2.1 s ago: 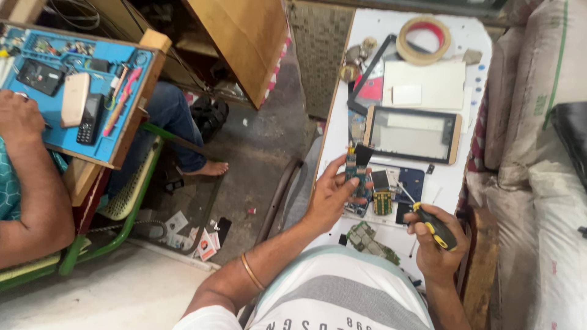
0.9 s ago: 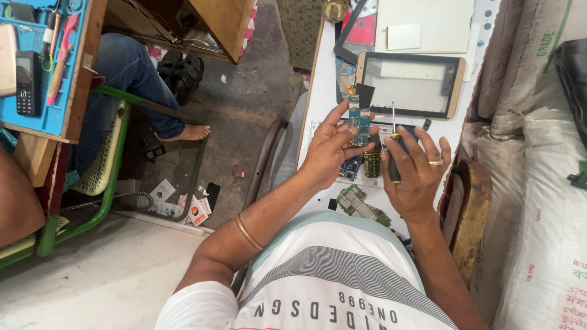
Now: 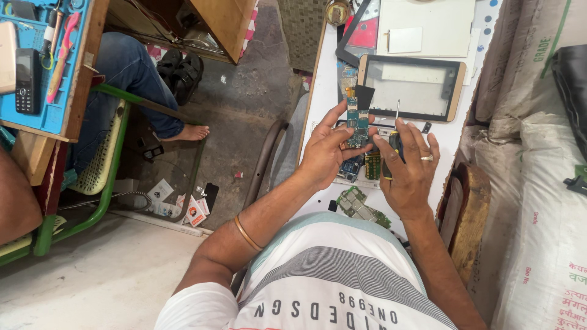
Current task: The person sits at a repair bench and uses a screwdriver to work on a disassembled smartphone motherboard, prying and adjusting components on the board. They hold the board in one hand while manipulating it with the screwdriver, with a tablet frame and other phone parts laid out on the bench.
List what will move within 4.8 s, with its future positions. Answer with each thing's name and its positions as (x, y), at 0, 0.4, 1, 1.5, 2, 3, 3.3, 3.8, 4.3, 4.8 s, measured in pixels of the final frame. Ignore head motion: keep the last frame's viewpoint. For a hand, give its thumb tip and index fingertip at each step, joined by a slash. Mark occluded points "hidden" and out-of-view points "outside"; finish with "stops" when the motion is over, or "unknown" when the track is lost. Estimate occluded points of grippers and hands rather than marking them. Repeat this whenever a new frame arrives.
teal smartphone motherboard: (359, 125) (358, 124) (359, 122) (362, 126) (366, 128) (365, 132) (359, 141) (370, 157) (376, 149) (372, 144)
black and yellow screwdriver: (395, 147) (393, 149) (394, 157) (422, 171) (397, 180) (410, 176) (442, 168) (418, 167) (414, 165) (420, 165)
left hand: (348, 128)/(349, 99) (351, 128)/(350, 99) (353, 129)/(350, 100) (361, 133)/(355, 100) (363, 140)/(360, 103) (354, 133)/(359, 123) (356, 137)/(363, 127) (374, 169)/(377, 145) (373, 162)/(378, 157) (370, 157)/(376, 149)
right hand: (383, 158)/(377, 136) (382, 156)/(376, 140) (377, 156)/(384, 142) (408, 174)/(420, 155) (376, 179)/(388, 164) (400, 179)/(401, 160) (427, 169)/(438, 154) (398, 172)/(412, 152) (393, 173)/(411, 153) (400, 166)/(414, 152)

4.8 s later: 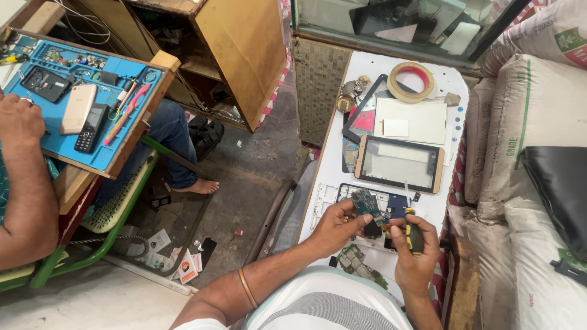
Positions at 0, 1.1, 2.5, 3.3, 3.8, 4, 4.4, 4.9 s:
teal smartphone motherboard: (370, 207) (365, 198) (363, 186) (364, 188) (382, 238) (381, 232) (381, 229) (383, 227)
black and yellow screwdriver: (413, 231) (428, 241) (427, 234) (405, 244) (418, 231) (414, 231) (418, 233) (420, 235)
left hand: (368, 219)/(373, 212) (358, 212)/(360, 175) (350, 192)/(354, 176) (351, 195)/(356, 178) (371, 236)/(379, 219) (370, 227)/(372, 212) (364, 222)/(366, 203) (366, 226)/(368, 205)
right hand: (395, 231)/(407, 218) (423, 241)/(423, 224) (412, 234)/(429, 218) (395, 240)/(403, 227) (407, 234)/(417, 218) (397, 241)/(411, 220) (396, 239)/(414, 220) (397, 237)/(415, 222)

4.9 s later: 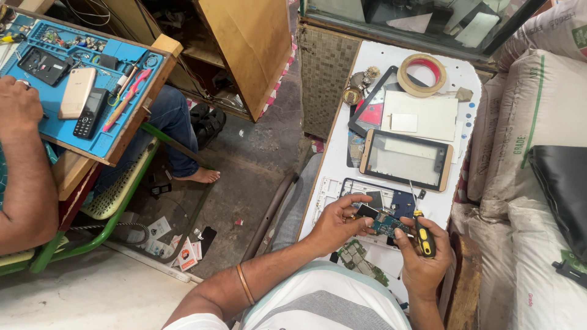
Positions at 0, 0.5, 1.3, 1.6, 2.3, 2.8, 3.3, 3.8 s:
teal smartphone motherboard: (385, 223) (373, 206) (362, 193) (364, 191) (353, 197) stops
black and yellow screwdriver: (423, 233) (424, 240) (394, 247) (399, 250) (397, 252) (411, 249) stops
left hand: (368, 222)/(371, 201) (362, 205)/(365, 201) (353, 193)/(357, 189) (351, 192)/(354, 187) (351, 189)/(353, 184) (354, 189)/(358, 189) stops
right hand: (399, 234)/(419, 219) (408, 235)/(419, 225) (381, 241)/(390, 228) (386, 241)/(396, 230) (384, 246)/(390, 232) (402, 248)/(403, 233) stops

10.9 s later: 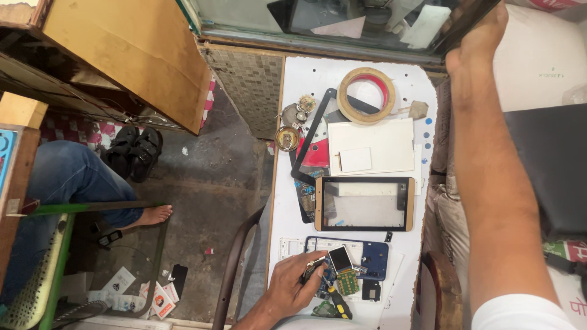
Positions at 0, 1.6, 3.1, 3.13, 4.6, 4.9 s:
teal smartphone motherboard: (317, 269) (318, 266) (318, 256) (318, 255) (320, 245) (327, 250)
black and yellow screwdriver: (338, 301) (338, 301) (338, 301) (338, 301) (379, 311) (366, 301)
left hand: (319, 270)/(323, 251) (321, 268)/(323, 249) (311, 255)/(310, 236) (310, 253)/(310, 235) (310, 247)/(311, 218) (320, 254)/(317, 225)

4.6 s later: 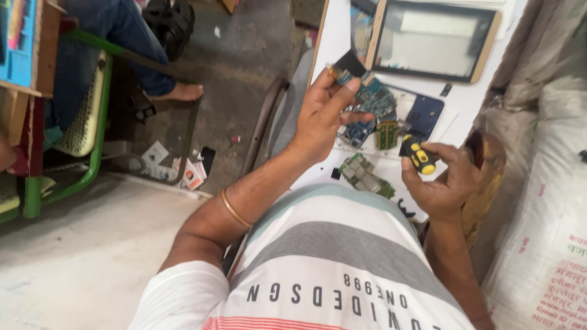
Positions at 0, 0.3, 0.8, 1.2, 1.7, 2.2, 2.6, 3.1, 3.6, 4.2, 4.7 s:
teal smartphone motherboard: (366, 90) (370, 101) (375, 114) (386, 132) (379, 116) (353, 103) (368, 101) (367, 97) (372, 110) (375, 116) (374, 122)
black and yellow screwdriver: (418, 155) (404, 150) (465, 169) (456, 172) (443, 173) (485, 170) (433, 168) (431, 174) (419, 173) (420, 172) (427, 175)
left hand: (355, 85)/(361, 62) (363, 101)/(363, 75) (362, 110)/(366, 85) (378, 131)/(383, 109) (367, 115)/(373, 93) (344, 100)/(346, 87) (351, 97)/(361, 89) (348, 91)/(359, 84) (355, 100)/(365, 95) (358, 105)/(368, 100) (363, 109)/(372, 101)
right hand: (406, 157)/(431, 145) (393, 151)/(417, 140) (477, 181)/(480, 160) (439, 165)/(453, 152) (420, 164)/(430, 152) (467, 161)/(479, 148) (415, 165)/(428, 144) (410, 165)/(420, 149) (396, 165)/(406, 148) (398, 163)/(405, 148) (406, 165)/(413, 151)

